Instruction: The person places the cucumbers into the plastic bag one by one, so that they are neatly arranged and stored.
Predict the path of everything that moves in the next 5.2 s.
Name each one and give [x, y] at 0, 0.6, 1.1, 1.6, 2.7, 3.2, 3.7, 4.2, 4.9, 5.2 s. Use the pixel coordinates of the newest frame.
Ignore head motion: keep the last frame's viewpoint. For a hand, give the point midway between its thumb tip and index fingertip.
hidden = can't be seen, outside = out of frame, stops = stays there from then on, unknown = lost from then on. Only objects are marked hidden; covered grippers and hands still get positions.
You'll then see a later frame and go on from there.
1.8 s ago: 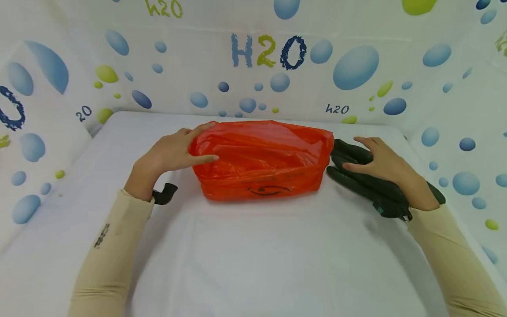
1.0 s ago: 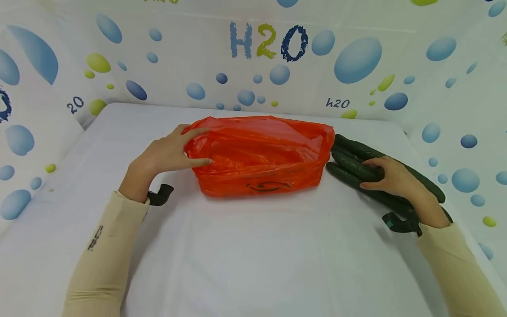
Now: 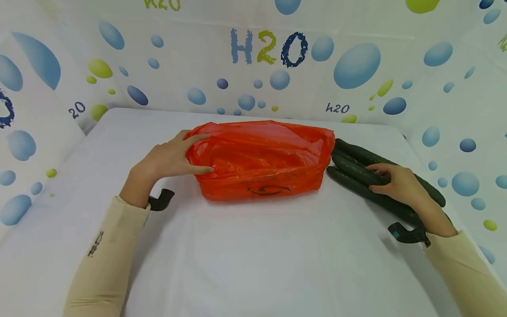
long dark green cucumber: [378, 180] [380, 177] [381, 169] [383, 157] [362, 139] [349, 121] [329, 104] [315, 88] [302, 71] [295, 66]
right hand: [362, 178] [364, 174] [364, 166] [367, 152] [343, 132] [335, 117] [320, 101] [307, 87] [294, 63] [289, 62]

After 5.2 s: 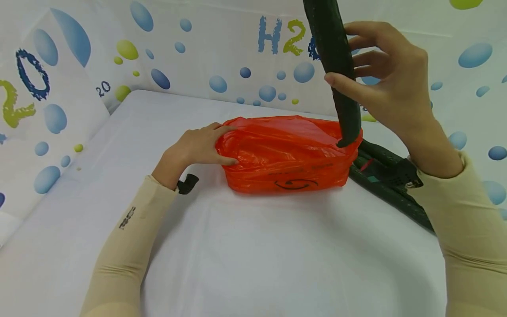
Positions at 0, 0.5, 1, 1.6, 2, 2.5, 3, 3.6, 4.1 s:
long dark green cucumber: [337, 60] [311, 90] [303, 115] [292, 132] [286, 137] [283, 146] [282, 153] [283, 159] [283, 159]
right hand: [329, 55] [304, 90] [291, 115] [277, 131] [273, 138] [266, 148] [265, 154] [263, 161] [268, 159]

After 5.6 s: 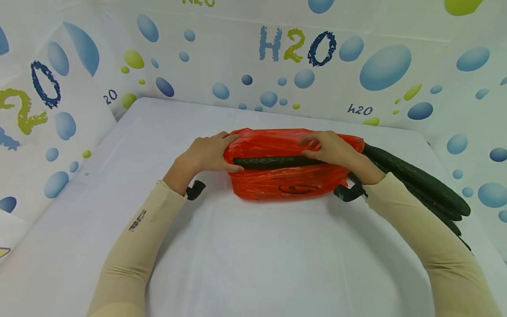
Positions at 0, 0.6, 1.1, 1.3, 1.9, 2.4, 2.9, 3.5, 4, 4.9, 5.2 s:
dark green cucumber with a pointed tip: [421, 175] [421, 175] [421, 175] [421, 175] [421, 175] [421, 175] [421, 175] [419, 174] [418, 172] [412, 161] [411, 156]
right hand: [295, 150] [314, 136] [337, 128] [346, 132] [360, 141] [372, 150] [384, 158] [388, 162] [390, 161] [389, 152] [388, 145]

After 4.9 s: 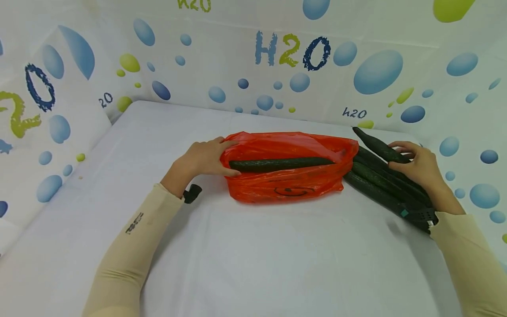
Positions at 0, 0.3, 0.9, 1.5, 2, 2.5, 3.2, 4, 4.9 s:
dark green cucumber with a pointed tip: [406, 163] [404, 158] [391, 151] [373, 137] [350, 124] [338, 115] [313, 139] [296, 152] [283, 169]
right hand: [383, 154] [382, 148] [369, 142] [357, 131] [337, 117] [327, 108] [297, 131] [282, 153] [273, 172]

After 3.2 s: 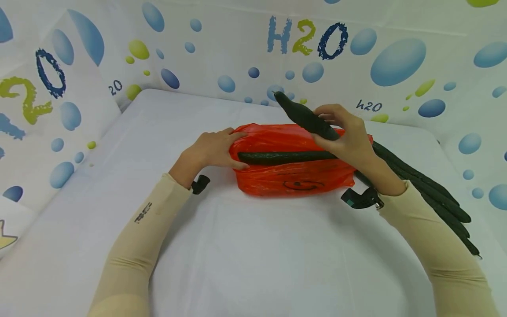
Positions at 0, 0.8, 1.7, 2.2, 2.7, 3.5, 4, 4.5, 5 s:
dark green cucumber with a pointed tip: [327, 134] [308, 146] [293, 164] [295, 169] [297, 169] stops
right hand: [309, 124] [293, 147] [282, 167] [281, 172] [284, 172] [294, 159] [310, 153] [340, 146] [363, 138]

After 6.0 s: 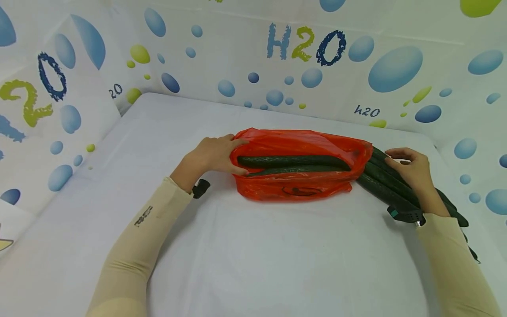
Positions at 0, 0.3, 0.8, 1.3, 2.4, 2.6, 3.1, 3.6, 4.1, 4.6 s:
curved dark green cucumber: [418, 179] [418, 179] [418, 179] [415, 176] [412, 150] [411, 145] [403, 136] [391, 128] [376, 122] [357, 121]
right hand: [381, 155] [383, 159] [385, 160] [387, 162] [398, 143] [397, 139] [391, 130] [382, 123] [370, 119] [354, 118]

